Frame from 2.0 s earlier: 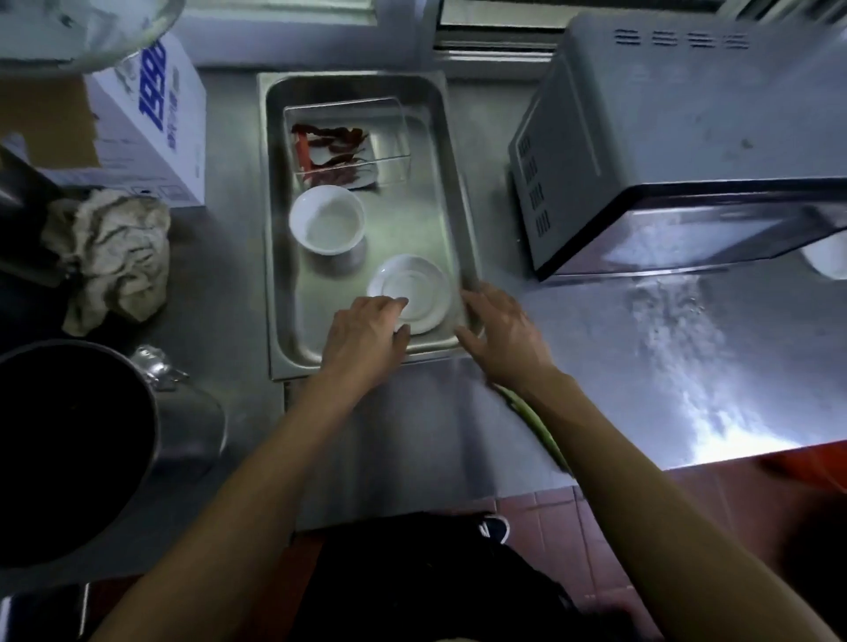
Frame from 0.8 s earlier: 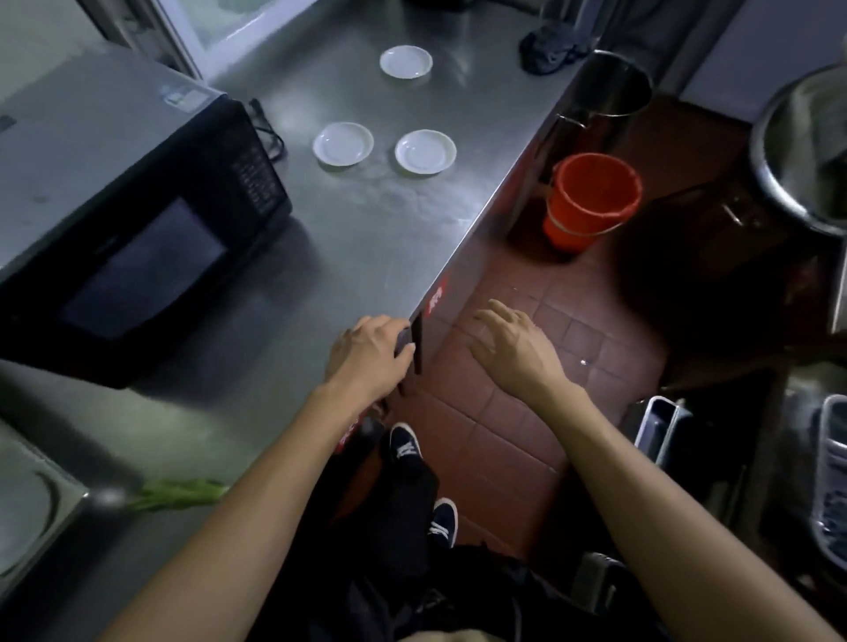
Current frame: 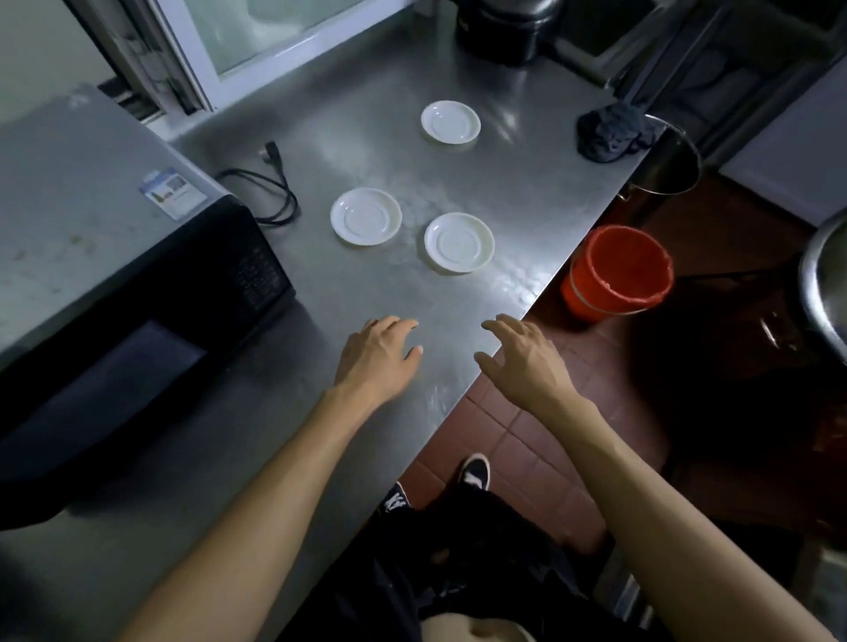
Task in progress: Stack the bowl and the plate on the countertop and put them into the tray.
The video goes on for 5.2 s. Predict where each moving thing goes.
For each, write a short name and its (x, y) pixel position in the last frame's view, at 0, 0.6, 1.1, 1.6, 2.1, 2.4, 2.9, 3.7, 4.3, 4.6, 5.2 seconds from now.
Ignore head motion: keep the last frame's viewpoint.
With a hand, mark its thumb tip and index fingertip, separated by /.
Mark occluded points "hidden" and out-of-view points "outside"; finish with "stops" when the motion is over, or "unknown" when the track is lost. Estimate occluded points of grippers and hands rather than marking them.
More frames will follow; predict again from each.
small white saucer: (365, 216) (365, 216) (365, 216) (367, 210) (369, 211) (369, 211) (357, 258) (260, 618) outside outside outside
small white saucer: (459, 242) (459, 242) (459, 242) (439, 207) (422, 192) (423, 188) (412, 215) (309, 459) outside outside outside
left hand: (417, 344)/(410, 322) (422, 260)/(410, 247) (410, 241)/(396, 233) (399, 225)/(370, 193) (408, 225)/(369, 183) (411, 224)/(366, 184) (407, 267)/(345, 224) (328, 570)/(211, 576) outside outside outside
right hand: (478, 354)/(486, 324) (454, 273)/(451, 232) (441, 265)/(430, 213) (428, 232)/(417, 187) (408, 217)/(402, 174) (411, 216)/(401, 170) (406, 257)/(383, 200) (332, 520)/(255, 463) outside outside outside

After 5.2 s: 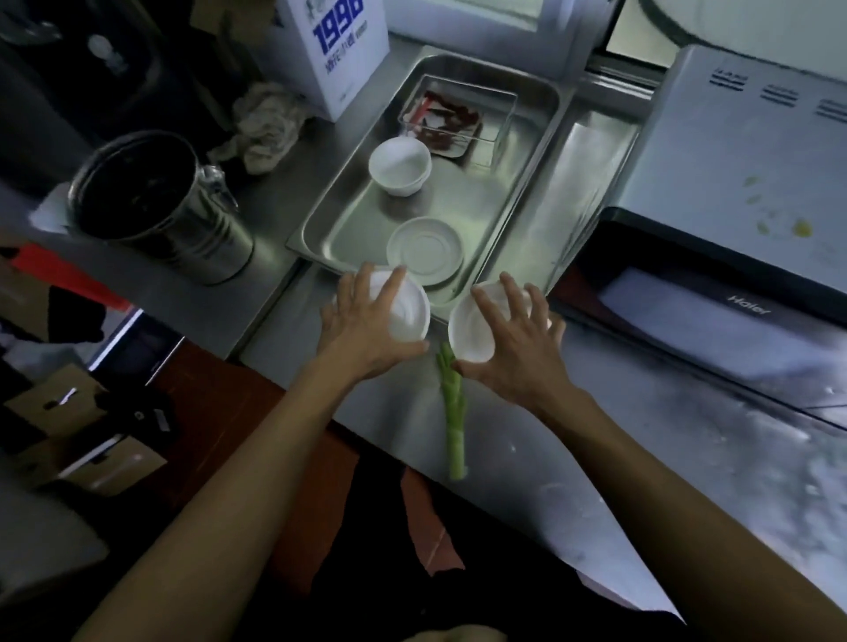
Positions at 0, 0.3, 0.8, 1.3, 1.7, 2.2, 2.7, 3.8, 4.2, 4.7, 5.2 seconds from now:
small white saucer: (385, 308) (395, 249) (419, 240) (423, 242) (425, 237) (400, 225) hidden hidden hidden hidden hidden
small white saucer: (494, 326) (490, 294) (487, 288) (486, 284) (479, 272) (434, 227) (424, 246) stops
left hand: (428, 345)/(398, 264) (427, 292)/(418, 217) (440, 283)/(453, 219) (443, 284)/(456, 225) (442, 280)/(458, 222) (378, 232)/(384, 208) (352, 228)/(359, 211) (411, 295)/(418, 282) (547, 496)/(559, 472) outside outside
right hand: (453, 370)/(480, 289) (440, 323)/(483, 255) (432, 296)/(491, 249) (431, 290)/(491, 247) (428, 283)/(483, 235) (394, 242)/(438, 191) (383, 257)/(422, 214) (450, 322)/(470, 301) (600, 580)/(638, 550) outside outside

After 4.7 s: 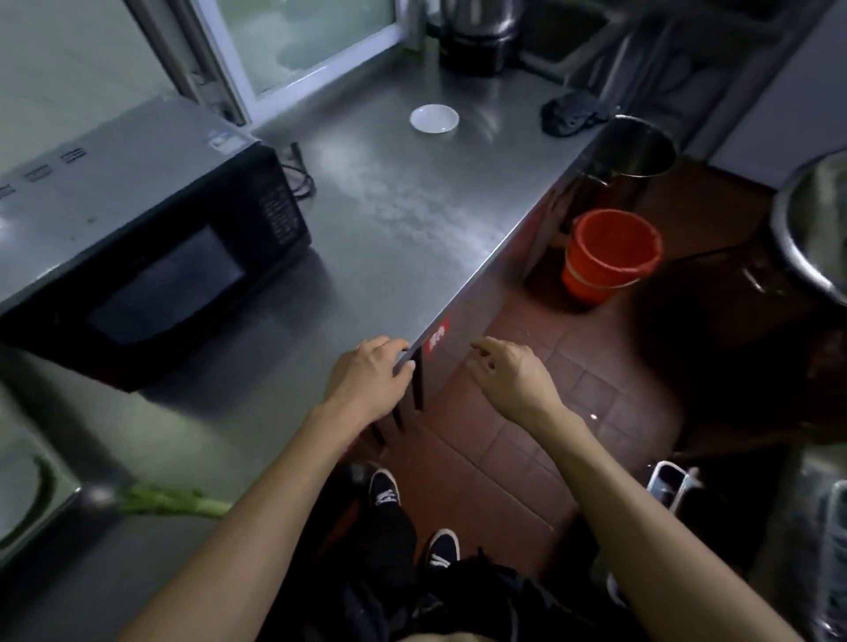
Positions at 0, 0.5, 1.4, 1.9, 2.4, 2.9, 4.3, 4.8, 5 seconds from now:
small white saucer: (434, 118) (434, 118) (434, 118) (434, 118) (431, 117) (428, 119) (368, 280) (324, 393) (294, 422)
left hand: (412, 356)/(406, 342) (439, 281)/(435, 275) (421, 173)/(416, 173) (426, 138)/(420, 142) (419, 126)/(414, 130) (414, 126)/(408, 140) (377, 333)/(346, 340) (351, 479)/(328, 493) (312, 508)/(291, 522)
right hand: (471, 362)/(470, 347) (491, 293)/(493, 292) (444, 183)/(442, 171) (441, 142)/(437, 127) (425, 135)/(421, 107) (419, 136)/(414, 108) (397, 315)/(337, 278) (370, 419)/(285, 406) (340, 447)/(255, 438)

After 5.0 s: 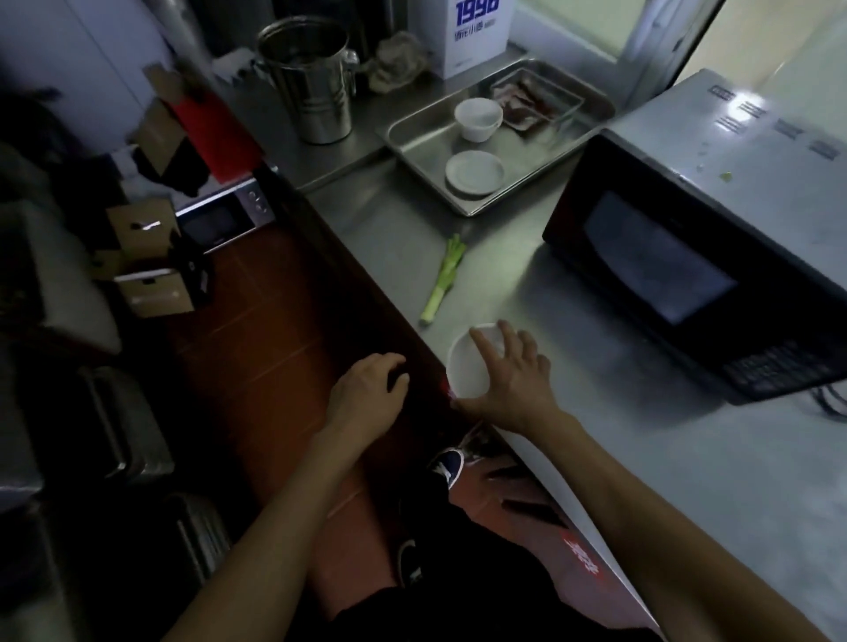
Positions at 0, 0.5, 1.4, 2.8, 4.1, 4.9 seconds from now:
small white saucer: (486, 364) (500, 305) (478, 281) (462, 146) (475, 171) (475, 171)
green vegetable stalk: (442, 279) (447, 266) (418, 255) (400, 119) (480, 154) (484, 167)
left hand: (405, 373)/(401, 355) (447, 288)/(442, 274) (399, 268)/(412, 239) (373, 125)/(393, 105) (458, 146)/(477, 138) (464, 159)/(479, 153)
right hand: (453, 405)/(477, 329) (468, 331)/(498, 277) (441, 295)/(481, 252) (423, 153)/(467, 120) (467, 162)/(499, 143) (468, 174)/(498, 160)

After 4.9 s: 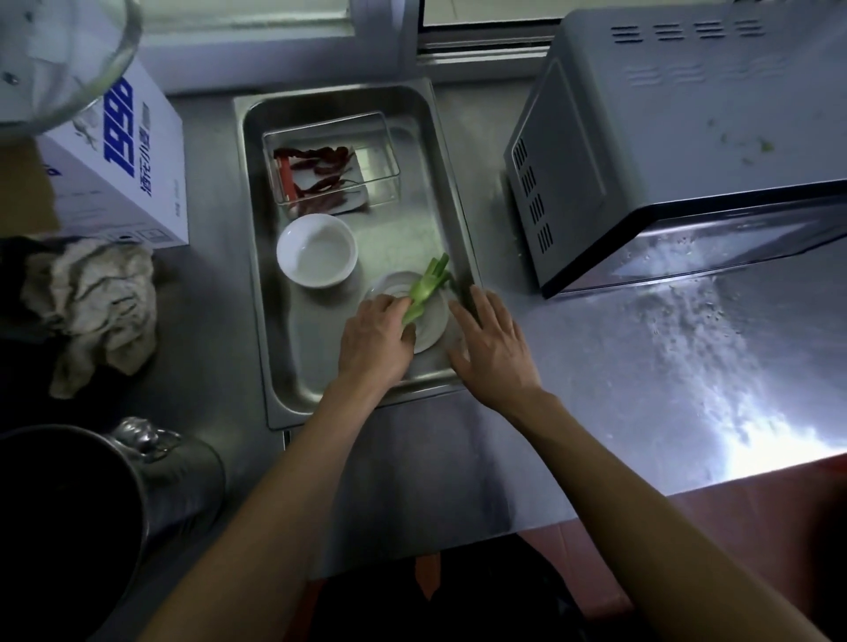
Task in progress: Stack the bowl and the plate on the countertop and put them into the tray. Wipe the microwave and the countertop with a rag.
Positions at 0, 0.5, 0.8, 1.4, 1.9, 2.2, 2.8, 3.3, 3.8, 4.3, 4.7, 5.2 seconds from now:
left hand: (411, 330)/(408, 303) (479, 359)/(479, 334) (588, 403)/(585, 374) outside outside outside outside outside outside outside outside outside
right hand: (452, 346)/(456, 297) (521, 379)/(537, 329) (635, 431)/(661, 382) outside outside outside outside outside outside outside outside outside

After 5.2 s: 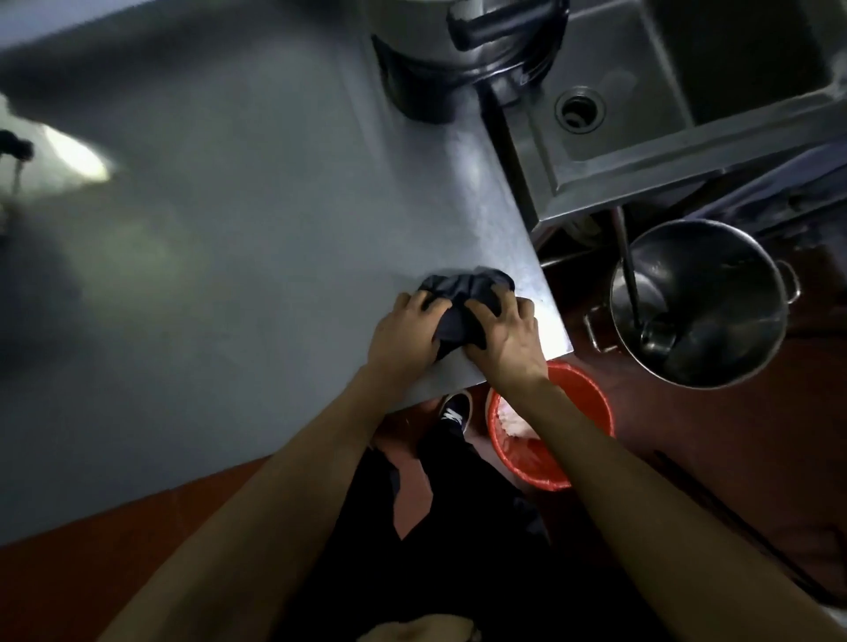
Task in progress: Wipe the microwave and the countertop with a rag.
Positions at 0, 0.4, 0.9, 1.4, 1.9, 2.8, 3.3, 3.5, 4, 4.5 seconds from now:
dark gray rag: (463, 306) (402, 341) (177, 442) outside outside outside outside outside outside outside
left hand: (429, 342)/(440, 314) (382, 364)/(383, 343) (155, 501)/(131, 472) outside outside outside outside outside outside outside
right hand: (474, 348)/(471, 302) (415, 370)/(410, 338) (208, 486)/(176, 450) outside outside outside outside outside outside outside

